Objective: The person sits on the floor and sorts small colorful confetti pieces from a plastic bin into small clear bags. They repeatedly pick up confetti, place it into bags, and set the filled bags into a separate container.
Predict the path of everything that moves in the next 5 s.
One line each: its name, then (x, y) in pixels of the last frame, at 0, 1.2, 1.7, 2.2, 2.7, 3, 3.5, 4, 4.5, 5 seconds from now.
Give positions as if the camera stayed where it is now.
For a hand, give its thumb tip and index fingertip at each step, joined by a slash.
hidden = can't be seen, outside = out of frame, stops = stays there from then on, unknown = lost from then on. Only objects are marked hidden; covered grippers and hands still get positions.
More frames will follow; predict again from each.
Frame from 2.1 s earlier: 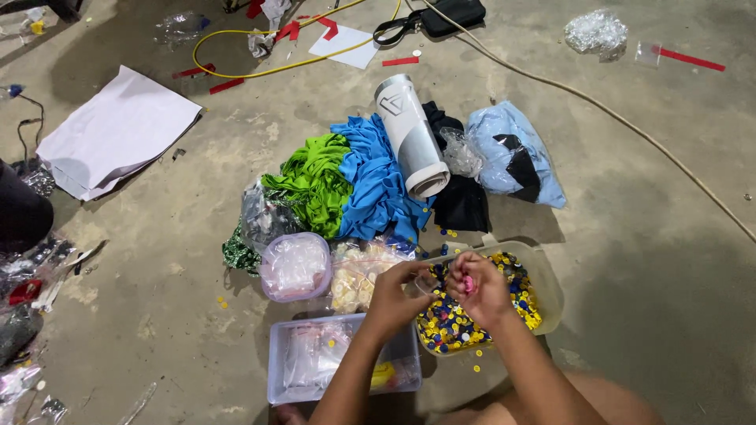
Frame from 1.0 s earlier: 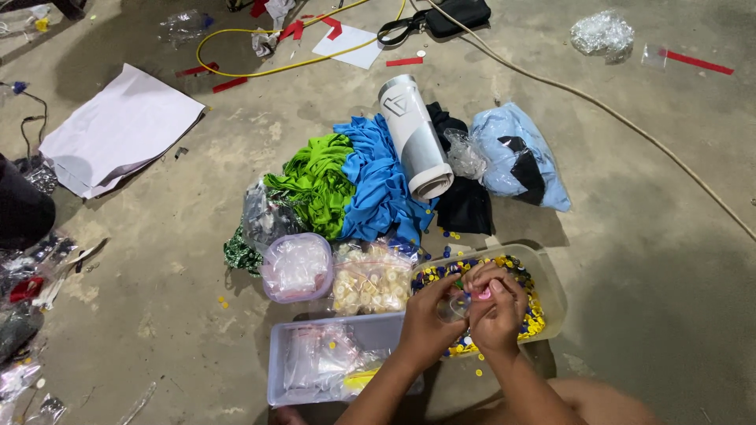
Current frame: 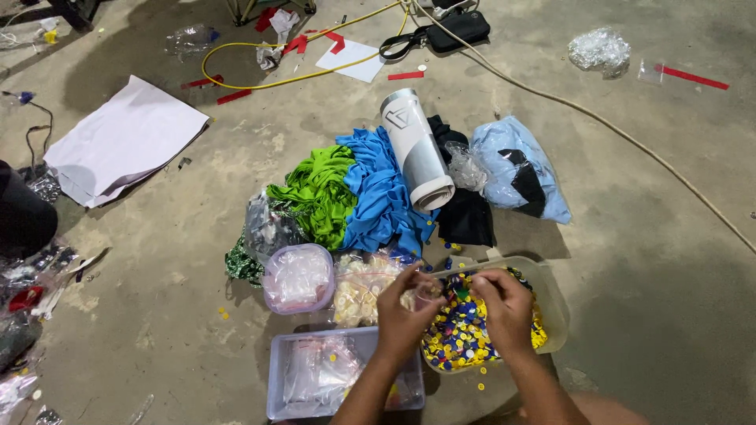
small clear bag for pink buttons: (426, 294) (401, 283) (407, 285) (406, 282) (403, 282) (401, 280) (399, 279) (401, 279) (404, 283) (404, 286)
few pink buttons: hidden (454, 312) hidden hidden hidden hidden hidden hidden hidden (448, 292)
left hand: (443, 301)/(421, 261) (419, 283)/(396, 253) (422, 286)/(402, 254) (424, 287)/(406, 257) (419, 285)/(403, 257) (417, 282)/(400, 255) (414, 281)/(397, 255) (415, 283)/(396, 254) (419, 285)/(401, 255) (424, 289)/(402, 255)
right hand: (479, 278)/(472, 281) (455, 302)/(447, 305) (427, 319)/(414, 299) (421, 314)/(421, 303) (420, 317)/(419, 310) (418, 319)/(412, 288) (425, 324)/(425, 321) (435, 311)/(434, 302) (439, 319)/(439, 313) (450, 290)/(453, 288)

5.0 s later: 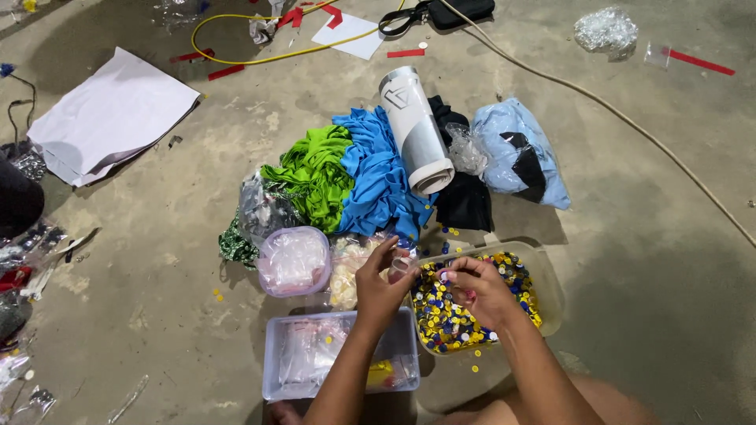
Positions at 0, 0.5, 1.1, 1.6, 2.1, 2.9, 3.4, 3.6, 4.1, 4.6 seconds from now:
small clear bag for pink buttons: (402, 269) (411, 272) (411, 271) (412, 271) (439, 289) (404, 268) (411, 274) (425, 284) (411, 274) (410, 274)
few pink buttons: (445, 276) (442, 283) (442, 278) (442, 277) (469, 276) hidden hidden hidden hidden hidden
left hand: (421, 273)/(400, 238) (428, 280)/(413, 242) (427, 278)/(414, 241) (429, 278)/(414, 241) (454, 298)/(448, 257) (425, 272)/(395, 234) (432, 280)/(409, 239) (441, 288)/(422, 244) (431, 277)/(407, 239) (430, 277)/(408, 240)
right hand: (447, 274)/(450, 272) (440, 283)/(443, 278) (447, 277)/(444, 273) (446, 274)/(442, 270) (497, 252)/(472, 262) (449, 276)/(446, 273) (455, 263)/(448, 260) (437, 275)/(432, 268) (458, 271)/(460, 265) (456, 273)/(458, 269)

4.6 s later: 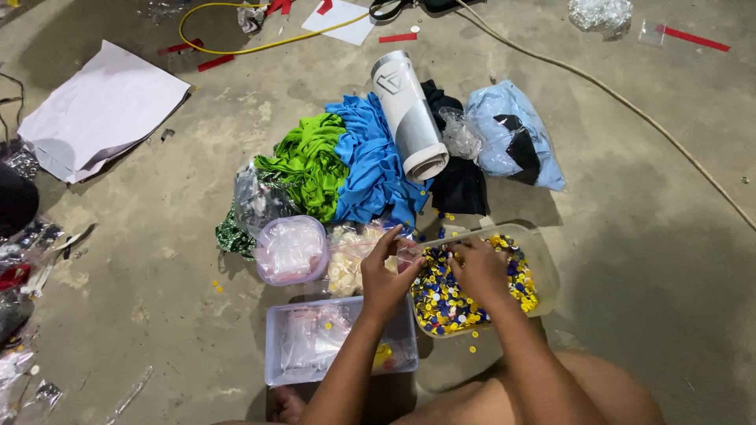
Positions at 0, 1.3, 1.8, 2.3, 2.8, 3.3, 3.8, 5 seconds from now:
small clear bag for pink buttons: (405, 259) hidden (440, 282) (427, 280) (423, 278) (417, 276) (424, 281) (435, 281)
left hand: (425, 261)/(403, 226) (447, 320)/(458, 298) (459, 292)/(458, 269) (445, 275)/(433, 261) (448, 279)/(436, 267) (441, 271)/(430, 262) (446, 282)/(437, 265) (453, 288)/(442, 270)
right hand: (452, 258)/(453, 253) (469, 248)/(465, 245) (476, 254)/(467, 248) (465, 264)/(468, 256) (482, 270)/(483, 257) (481, 265)/(478, 259) (478, 262)/(476, 256) (461, 259)/(434, 255)

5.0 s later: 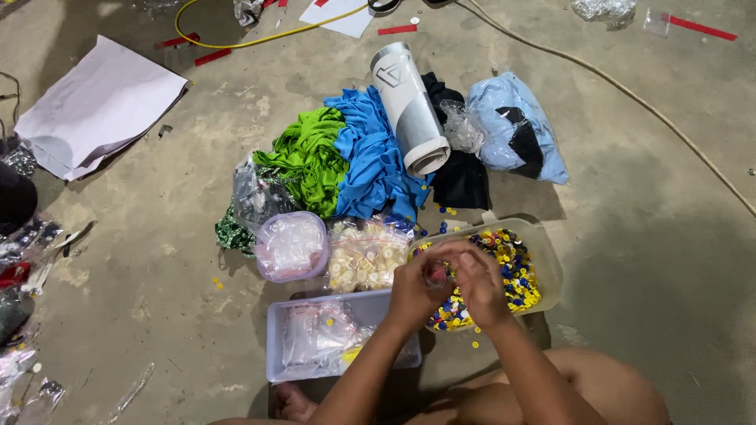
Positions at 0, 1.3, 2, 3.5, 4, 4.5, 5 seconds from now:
small clear bag for pink buttons: (437, 276) (443, 254) (432, 276) (425, 249) (428, 245) (411, 247) (376, 250)
left hand: (456, 284)/(444, 265) (446, 260)/(447, 271) (438, 262)/(439, 264) (430, 262)/(422, 255) (424, 258)/(419, 252) (410, 252)/(408, 246) (376, 264)/(368, 260)
right hand: (464, 254)/(436, 251) (454, 241)/(455, 234) (436, 263)/(441, 249) (432, 257)/(433, 246) (424, 266)/(427, 254) stops

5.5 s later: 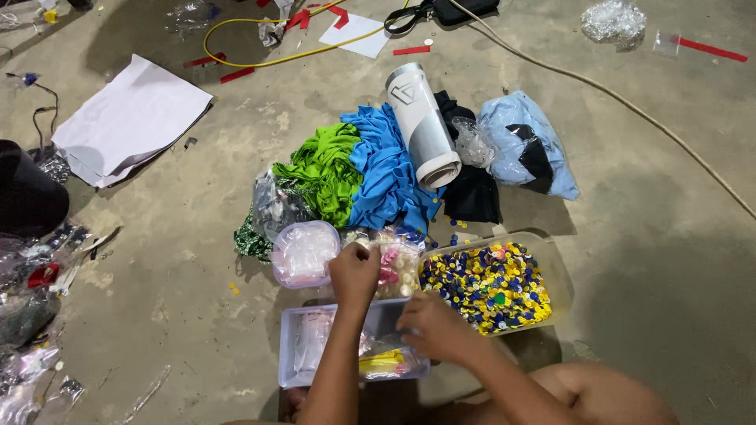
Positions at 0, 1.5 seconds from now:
left hand: (376, 247)/(373, 261) (413, 253)/(418, 249)
right hand: (403, 340)/(398, 331) (435, 277)/(441, 270)

